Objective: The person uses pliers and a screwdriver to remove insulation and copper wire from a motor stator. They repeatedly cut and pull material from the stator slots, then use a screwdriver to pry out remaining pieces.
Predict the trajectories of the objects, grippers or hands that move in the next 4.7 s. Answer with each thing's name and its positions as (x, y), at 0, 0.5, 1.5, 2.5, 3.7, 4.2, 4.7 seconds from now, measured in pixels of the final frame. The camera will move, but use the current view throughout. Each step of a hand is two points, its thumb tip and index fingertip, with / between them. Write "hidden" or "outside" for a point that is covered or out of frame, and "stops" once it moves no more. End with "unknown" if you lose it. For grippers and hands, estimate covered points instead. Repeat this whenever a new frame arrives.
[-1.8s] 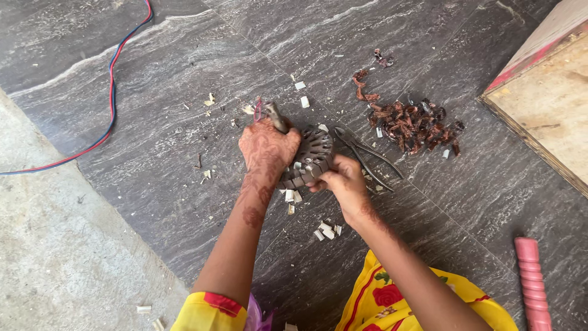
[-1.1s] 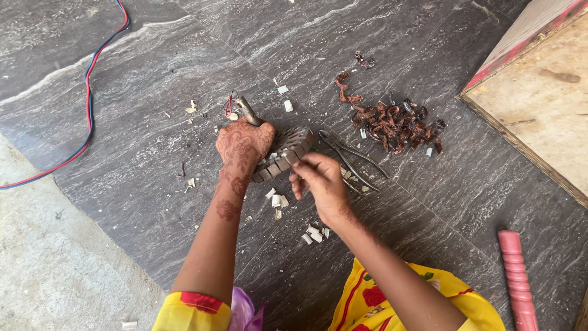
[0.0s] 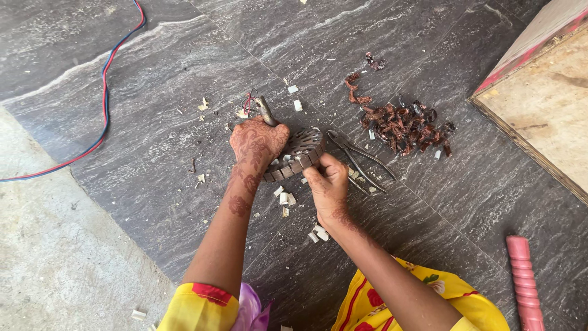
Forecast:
round slotted metal motor stator: (294, 154) (295, 152) (279, 152) (295, 155) (286, 149) (286, 151) (290, 152)
metal pliers: (356, 157) (356, 157) (355, 150) (421, 113) (294, 209) (306, 205) (312, 206)
left hand: (280, 130)/(272, 131) (279, 126)/(270, 131) (261, 109)/(272, 127) (290, 118)/(293, 138) (284, 113)/(279, 127) (282, 111)/(276, 127) (288, 114)/(283, 131)
right hand: (304, 168)/(307, 168) (308, 175)/(301, 170) (352, 166)/(362, 144) (432, 176)/(417, 124) (320, 226)/(280, 198) (322, 221)/(320, 207) (330, 230)/(329, 210)

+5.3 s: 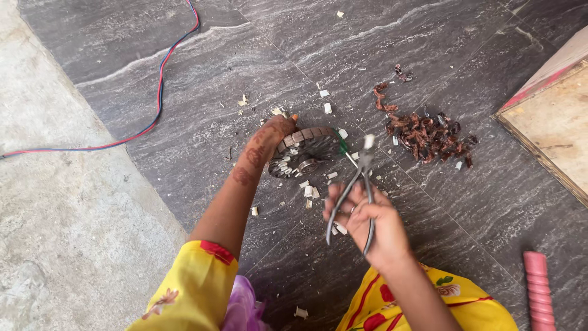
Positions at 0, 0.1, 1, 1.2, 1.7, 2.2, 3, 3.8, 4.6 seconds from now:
round slotted metal motor stator: (301, 150) (303, 149) (314, 147) (314, 148) (317, 147) (318, 147) (320, 150) (310, 131) (310, 133)
metal pliers: (358, 186) (361, 186) (319, 195) (319, 195) (319, 193) (324, 193) (335, 194) (325, 173) (372, 167)
left hand: (299, 128)/(291, 136) (304, 131)/(299, 133) (312, 127)/(307, 126) (313, 125)/(308, 126) (315, 122)/(308, 126) (316, 120)/(308, 127) (322, 116)/(311, 127) (311, 96)/(300, 104) (308, 107)/(301, 111)
right hand: (358, 216)/(358, 196) (366, 217)/(358, 189) (331, 230)/(304, 194) (329, 227)/(308, 205) (329, 222)/(311, 198) (328, 215)/(320, 205) (341, 206)/(333, 201) (338, 192)/(329, 191) (373, 171)/(372, 159)

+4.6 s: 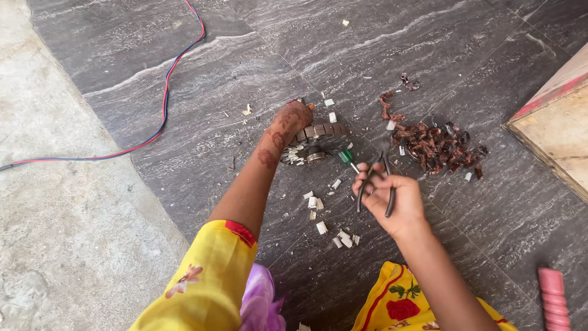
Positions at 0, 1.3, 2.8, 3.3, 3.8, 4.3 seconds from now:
round slotted metal motor stator: (315, 141) (321, 140) (322, 142) (343, 148) (308, 133) (313, 144)
metal pliers: (379, 177) (322, 185) (327, 188) (340, 195) (359, 192) (352, 200)
small white insulation piece: hidden hidden hidden hidden (358, 145) (390, 167)
left hand: (313, 114)/(307, 118) (315, 111)/(308, 118) (322, 111)/(309, 120) (340, 109)/(329, 118) (307, 95)/(297, 103) (308, 124)/(310, 117)
right hand: (380, 181)/(378, 168) (338, 209)/(315, 187) (332, 209)/(338, 202) (337, 213)/(339, 211) (355, 221)/(361, 214) (343, 222)/(337, 185)

